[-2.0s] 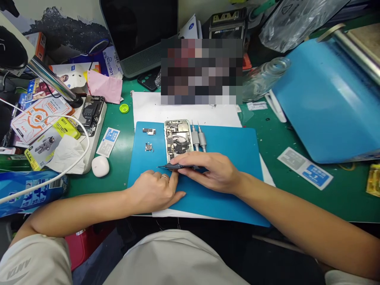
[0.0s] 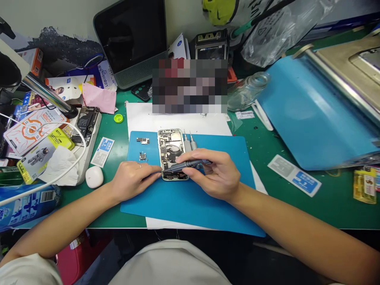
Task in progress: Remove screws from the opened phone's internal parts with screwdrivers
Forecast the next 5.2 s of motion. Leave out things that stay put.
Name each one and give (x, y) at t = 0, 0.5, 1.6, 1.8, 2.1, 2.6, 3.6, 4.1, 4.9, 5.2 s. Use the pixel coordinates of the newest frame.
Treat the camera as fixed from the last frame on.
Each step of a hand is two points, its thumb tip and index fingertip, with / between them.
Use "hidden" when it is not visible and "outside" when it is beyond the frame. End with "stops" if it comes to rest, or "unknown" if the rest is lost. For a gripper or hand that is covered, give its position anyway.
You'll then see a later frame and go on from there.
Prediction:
right hand: (183, 172)/(188, 158) (183, 171)/(188, 159) (183, 175)/(188, 160) (183, 175)/(188, 159) (182, 174)/(186, 159) (180, 174)/(188, 151) (181, 172)/(193, 150) (181, 173)/(193, 151) (180, 174)/(190, 153) (180, 174)/(189, 152)

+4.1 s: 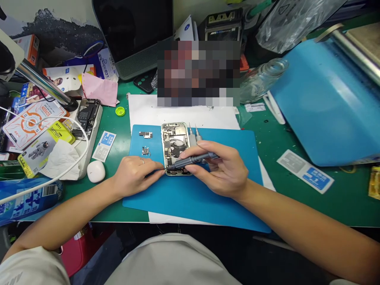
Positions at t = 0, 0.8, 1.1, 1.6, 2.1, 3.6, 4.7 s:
dark grey precision screwdriver: (191, 160) (191, 160) (190, 160) (191, 159) (190, 160) (189, 160) (176, 164)
left hand: (165, 171)/(163, 169) (165, 171)/(162, 170) (165, 172)/(161, 171) (167, 172)/(163, 169) (166, 172)/(163, 170) (170, 185)/(170, 171) (170, 185)/(170, 172)
right hand: (185, 168)/(201, 144) (185, 168)/(197, 146) (184, 169)/(196, 145) (186, 167)/(198, 143) (185, 168)/(195, 145) (184, 165)/(193, 151) (180, 171)/(178, 160)

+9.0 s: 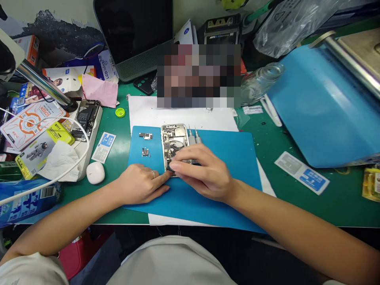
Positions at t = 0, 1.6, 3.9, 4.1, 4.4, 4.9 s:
dark grey precision screwdriver: (172, 166) hidden (219, 127) (232, 123) (230, 119) (233, 120)
right hand: (179, 171)/(168, 167) (175, 173)/(163, 166) (215, 134)/(226, 109) (224, 128)/(243, 102) (220, 124)/(221, 114) (221, 120)/(217, 115)

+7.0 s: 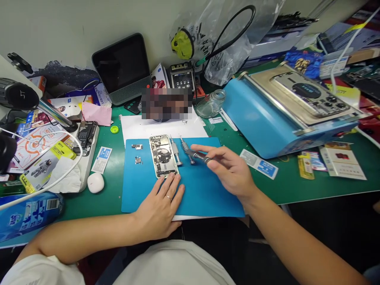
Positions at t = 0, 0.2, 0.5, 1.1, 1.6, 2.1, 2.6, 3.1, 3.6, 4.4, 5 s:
silver-grey precision screwdriver: (202, 158) (217, 146) (212, 142) (204, 143) (200, 147) (200, 146) (204, 147) (187, 150) stops
silver-grey precision screwdriver: (175, 150) (175, 150) (175, 150) (175, 150) (175, 150) (175, 150) (175, 150) (175, 150) (176, 149) (214, 143) (209, 142)
right hand: (207, 161)/(205, 160) (228, 145)/(226, 145) (217, 139)/(218, 141) (197, 144)/(199, 129) (189, 151)/(197, 131) (189, 151)/(194, 130) (199, 142)/(192, 141) (192, 151)/(183, 150) (179, 164)/(175, 162) (230, 132)/(221, 132) (199, 148)/(207, 130)

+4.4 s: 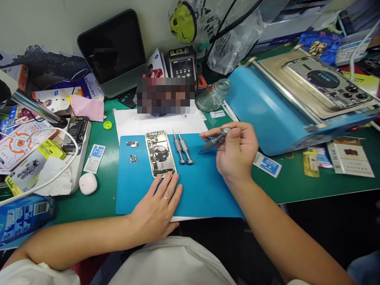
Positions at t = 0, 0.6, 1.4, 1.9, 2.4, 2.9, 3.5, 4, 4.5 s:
silver-grey precision screwdriver: (215, 141) (208, 139) (168, 172) (166, 171) (159, 173) (159, 173) (160, 172) (160, 171) (165, 167)
left hand: (181, 224)/(183, 186) (177, 222)/(180, 187) (170, 222)/(175, 193) stops
right hand: (233, 129)/(223, 128) (198, 146)/(207, 127) (166, 176)/(166, 163) (165, 176)/(164, 161) (163, 180)/(154, 172) (161, 180)/(156, 175) (162, 176)/(155, 172) (160, 174)/(154, 167) (162, 171)/(158, 155)

